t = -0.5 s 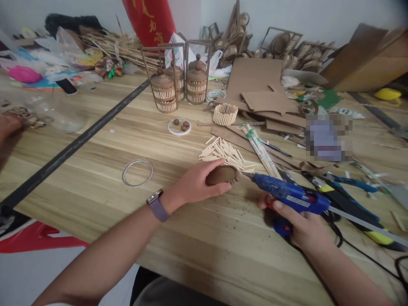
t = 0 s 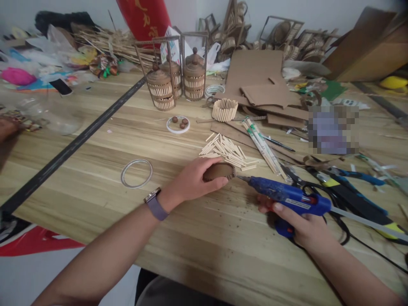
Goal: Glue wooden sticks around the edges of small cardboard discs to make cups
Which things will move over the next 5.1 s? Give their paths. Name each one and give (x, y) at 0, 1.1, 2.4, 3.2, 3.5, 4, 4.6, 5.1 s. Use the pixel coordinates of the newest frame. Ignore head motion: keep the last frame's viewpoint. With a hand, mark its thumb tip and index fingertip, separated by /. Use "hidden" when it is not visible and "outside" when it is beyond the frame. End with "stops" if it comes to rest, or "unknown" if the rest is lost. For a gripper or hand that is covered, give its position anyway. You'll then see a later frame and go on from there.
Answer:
blue hot glue gun: (292, 199) (273, 201) (263, 204) stops
left hand: (226, 180)/(224, 161) (216, 193)/(225, 165) (217, 188)/(225, 166) stops
right hand: (268, 201)/(264, 203) (254, 206)/(252, 202) (250, 205)/(250, 209) (249, 205)/(251, 209) (248, 205)/(249, 208) (248, 205)/(250, 208) stops

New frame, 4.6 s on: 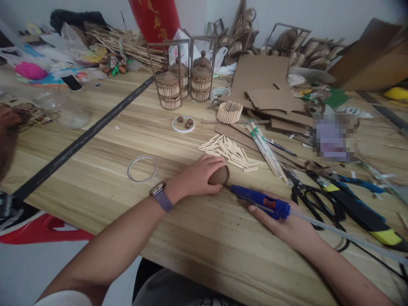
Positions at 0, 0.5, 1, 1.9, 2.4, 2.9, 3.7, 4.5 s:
blue hot glue gun: (264, 202) (264, 202) (263, 202) (287, 208) (275, 214) (266, 219) stops
short wooden stick: hidden hidden (251, 169) (251, 169) (251, 169) (247, 167) (231, 188) (224, 185)
right hand: (249, 204)/(252, 208) (250, 204)/(253, 209) (249, 203)/(251, 207) (275, 209)/(274, 228) unknown

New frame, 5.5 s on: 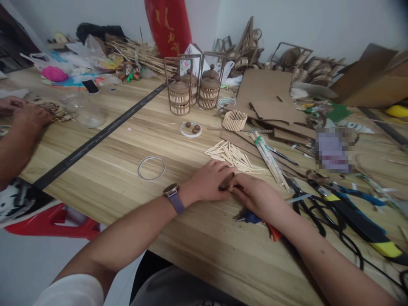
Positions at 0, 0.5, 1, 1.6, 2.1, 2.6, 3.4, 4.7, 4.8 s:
blue hot glue gun: (263, 221) (274, 217) (291, 211) (278, 202) (273, 205) (270, 205) (270, 207) (279, 218) (279, 218)
right hand: (234, 187)/(231, 192) (277, 218)/(286, 225) (301, 228)/(302, 222) (263, 210)/(260, 208) (260, 212)/(254, 211) (257, 213)/(252, 209) (257, 213)/(251, 208) unknown

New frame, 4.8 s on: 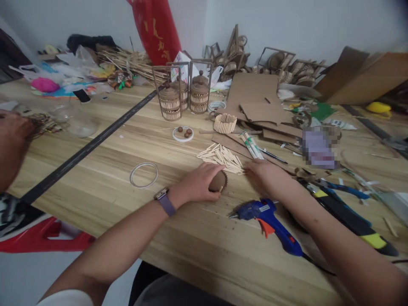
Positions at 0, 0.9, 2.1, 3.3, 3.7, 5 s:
blue hot glue gun: (266, 216) (266, 216) (266, 216) (265, 215) hidden (260, 204)
short wooden stick: (244, 172) (225, 191) (223, 189) stops
right hand: (250, 171)/(246, 176) (228, 191)/(227, 195) (225, 190)/(224, 194) (275, 225)/(279, 228) unknown

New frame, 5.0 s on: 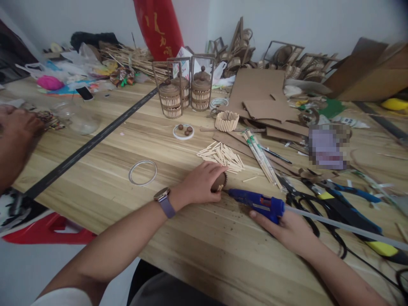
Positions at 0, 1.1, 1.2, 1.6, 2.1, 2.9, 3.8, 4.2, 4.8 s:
blue hot glue gun: (260, 205) (258, 204) (258, 204) (258, 204) (258, 205) (258, 205) (266, 225) (259, 227) (259, 227)
short wooden stick: (249, 178) (249, 178) (249, 178) (249, 178) (249, 178) (249, 178) (249, 178) (249, 178) (229, 190)
right hand: (250, 210)/(245, 211) (248, 210)/(241, 203) (248, 210)/(241, 203) (248, 209)/(242, 204) (248, 210)/(242, 204) (248, 210)/(243, 205) (268, 229)/(273, 249) (259, 184)/(255, 186) (237, 187)/(235, 191)

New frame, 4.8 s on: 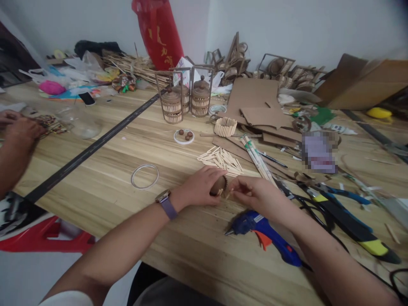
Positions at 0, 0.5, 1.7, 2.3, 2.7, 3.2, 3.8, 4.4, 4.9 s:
blue hot glue gun: (259, 227) (259, 227) (259, 227) (259, 227) (260, 224) (281, 187) (266, 201) (262, 203) (261, 205)
left hand: (217, 197)/(230, 174) (217, 197)/(230, 175) (220, 198)/(232, 177) (219, 195)/(230, 174) (218, 194)/(230, 173) (218, 195)/(230, 173) (218, 195)/(231, 175) (221, 201)/(224, 191) (222, 200)/(223, 194)
right hand: (236, 190)/(234, 194) (228, 191)/(226, 194) (227, 191)/(225, 195) (233, 193)/(234, 194) (270, 239)/(266, 229) (273, 203)/(279, 201) (254, 209)/(254, 211) (251, 212)/(249, 213) (252, 214)/(249, 215)

